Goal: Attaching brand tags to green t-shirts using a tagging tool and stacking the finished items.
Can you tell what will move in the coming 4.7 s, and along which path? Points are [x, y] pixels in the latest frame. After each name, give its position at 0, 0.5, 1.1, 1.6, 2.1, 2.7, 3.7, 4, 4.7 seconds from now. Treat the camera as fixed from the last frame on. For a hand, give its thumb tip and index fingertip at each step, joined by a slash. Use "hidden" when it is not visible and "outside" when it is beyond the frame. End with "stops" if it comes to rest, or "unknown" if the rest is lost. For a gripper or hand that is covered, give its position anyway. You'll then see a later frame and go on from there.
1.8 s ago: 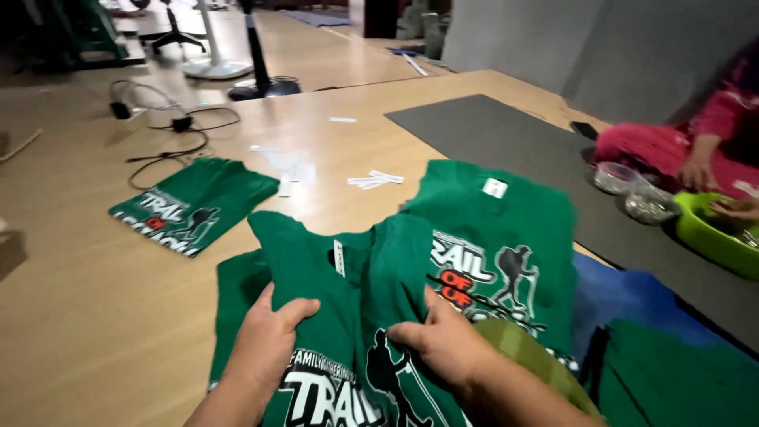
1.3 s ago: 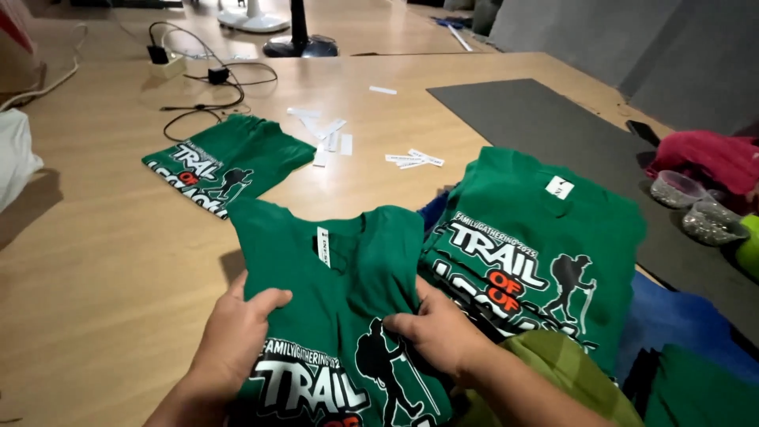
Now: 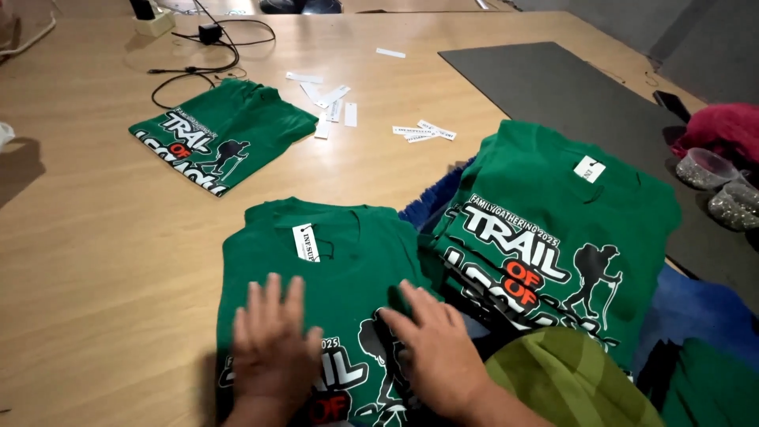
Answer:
green printed t-shirt: [332, 326] [308, 318] [402, 271] stops
green printed t-shirt: [714, 389] [714, 389] [714, 389] [714, 389] [714, 389] [714, 389] outside outside outside
left hand: [314, 336]/[291, 279] [382, 341]/[360, 279] outside outside outside outside outside outside outside
right hand: [407, 358]/[385, 309] [413, 347]/[398, 297] outside outside outside outside outside outside outside

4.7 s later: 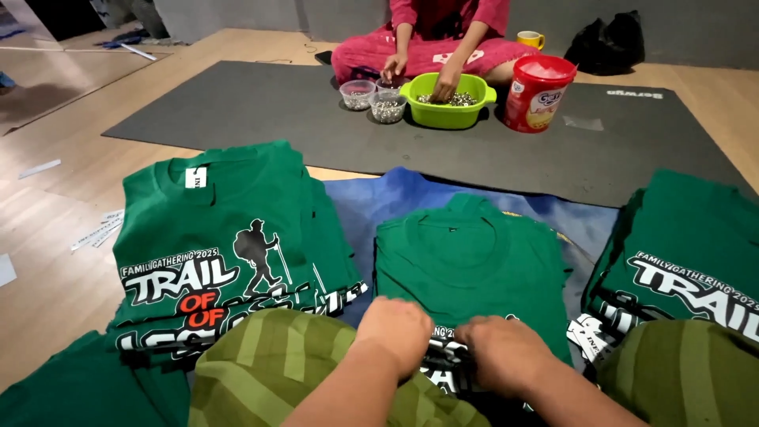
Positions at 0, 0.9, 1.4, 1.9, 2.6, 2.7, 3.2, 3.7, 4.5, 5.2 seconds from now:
green printed t-shirt: [468, 308] [469, 312] [470, 331] [471, 332] [469, 343] stops
white brand tag: hidden hidden hidden hidden hidden hidden hidden [584, 315] [523, 334] [460, 352]
left hand: [407, 338]/[408, 336] [427, 367]/[425, 369] [437, 339]/[438, 337] [454, 365]/[456, 305] [452, 373]/[445, 317] [451, 374]/[445, 319] [462, 335]/[455, 308] [467, 371]/[469, 325] [451, 339]/[458, 339] [446, 344]/[458, 327]
right hand: [484, 369]/[470, 352] [500, 387]/[484, 374] [489, 342]/[479, 329] [474, 359]/[475, 301] [499, 323]/[521, 283] [537, 313]/[556, 286] [571, 329]/[563, 324] [592, 326]/[577, 317] [458, 325]/[455, 316] [449, 326]/[445, 335]

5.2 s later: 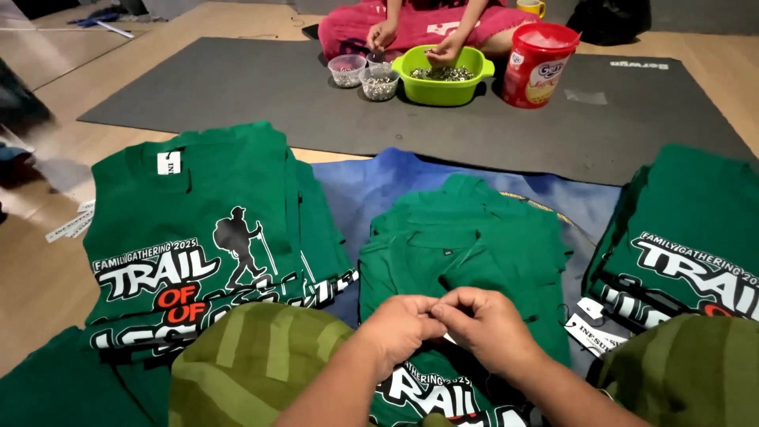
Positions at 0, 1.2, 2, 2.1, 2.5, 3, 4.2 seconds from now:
white brand tag: [452, 339] [511, 293] hidden hidden hidden hidden [484, 342]
black tag string: hidden [452, 301] [446, 306] [445, 307] [442, 310] [443, 312] [434, 347]
left hand: [438, 331]/[451, 313] [432, 315]/[443, 318] [436, 312]/[444, 313] [436, 310]/[443, 316] [425, 308]/[435, 312] [433, 312]/[437, 319] [432, 305]/[437, 312]
right hand: [441, 313]/[437, 322] [489, 291]/[492, 299] [450, 315]/[442, 306] [448, 315]/[442, 311] [462, 320]/[461, 327] [456, 318]/[466, 326] [472, 323]/[459, 306]

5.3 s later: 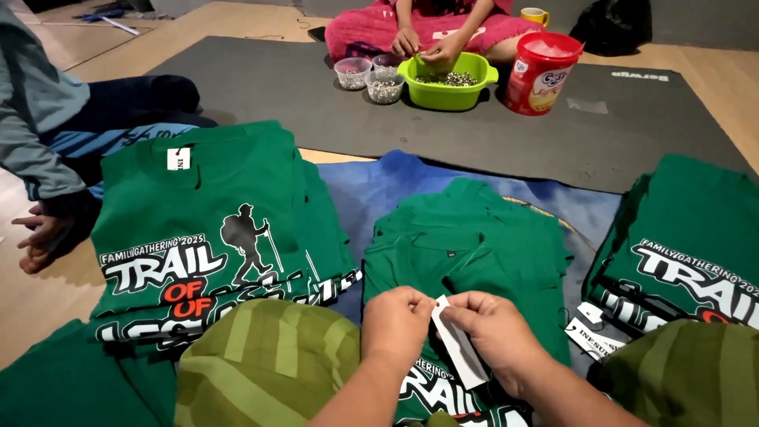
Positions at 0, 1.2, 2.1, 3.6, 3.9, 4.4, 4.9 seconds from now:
white brand tag: [459, 344] [462, 347] [427, 352] [514, 375] stops
black tag string: [434, 311] [449, 308] [467, 294] [470, 277] [464, 273] [455, 267] [455, 259]
left hand: [423, 306]/[425, 313] [442, 306]/[431, 325] [430, 319]/[431, 320] [445, 293]/[463, 275] [438, 266]/[446, 241] [443, 245]/[445, 253] [448, 255]/[449, 247]
right hand: [451, 315]/[442, 315] [452, 309]/[446, 322] [499, 283]/[492, 280] [493, 288]/[479, 281] [497, 291]/[480, 279] [460, 276]/[458, 280] [511, 263]/[508, 268]

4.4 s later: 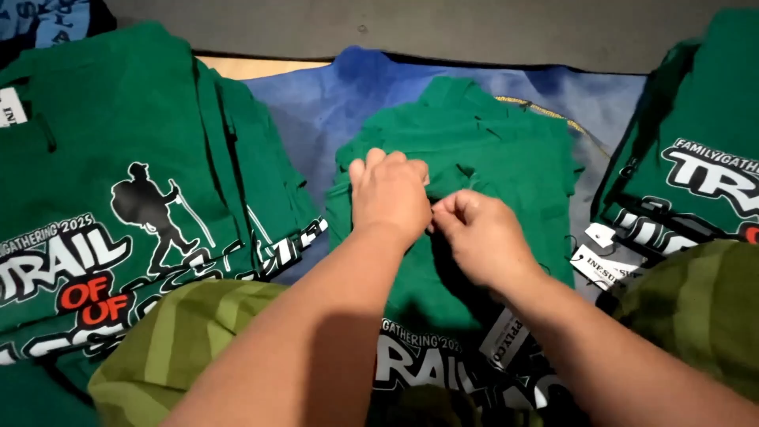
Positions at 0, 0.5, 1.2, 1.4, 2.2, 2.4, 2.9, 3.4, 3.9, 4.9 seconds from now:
black tag string: [432, 210] [432, 200] [432, 185] [432, 184] [426, 181] [426, 181] [424, 182] [436, 176] [442, 184] [436, 183]
left hand: [415, 182]/[419, 192] [423, 195]/[425, 183] [425, 195]/[395, 137] [421, 187]/[391, 138] [417, 172]/[423, 153] [421, 171]/[426, 156] [418, 172]/[425, 158] [434, 174]/[412, 149] [442, 186]/[406, 151] [435, 181]/[409, 151]
right hand: [437, 222]/[436, 226] [501, 201]/[498, 206] [441, 189]/[437, 184] [442, 189]/[440, 187] [437, 192]/[435, 187] [435, 190]/[435, 186] [435, 194]/[433, 189] [448, 186]/[443, 179] [447, 192]/[445, 186] [442, 196]/[439, 188]

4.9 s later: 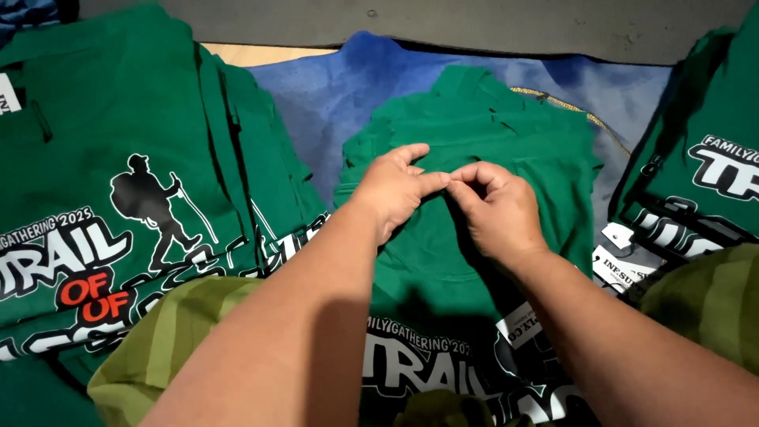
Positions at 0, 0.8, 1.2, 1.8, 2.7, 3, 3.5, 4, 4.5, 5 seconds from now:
black tag string: [448, 180] [442, 177] [443, 176] [443, 176] [443, 180] [433, 181] [427, 182] [439, 184] stops
left hand: [447, 178]/[419, 147] [441, 170]/[415, 145] [434, 164]/[412, 147] [436, 164]/[412, 148] [434, 169]/[413, 147] [417, 161]/[419, 146] [417, 162]/[418, 145] [431, 188]/[429, 198] [423, 189]/[428, 192] [429, 186]/[430, 195]
right hand: [455, 194]/[451, 186] [449, 187]/[446, 179] [454, 185]/[451, 177] [452, 185]/[451, 177] [454, 194]/[453, 181] [450, 189]/[446, 182] [440, 189]/[436, 179] [442, 192]/[439, 185] [442, 190]/[439, 173] [447, 187]/[442, 181]

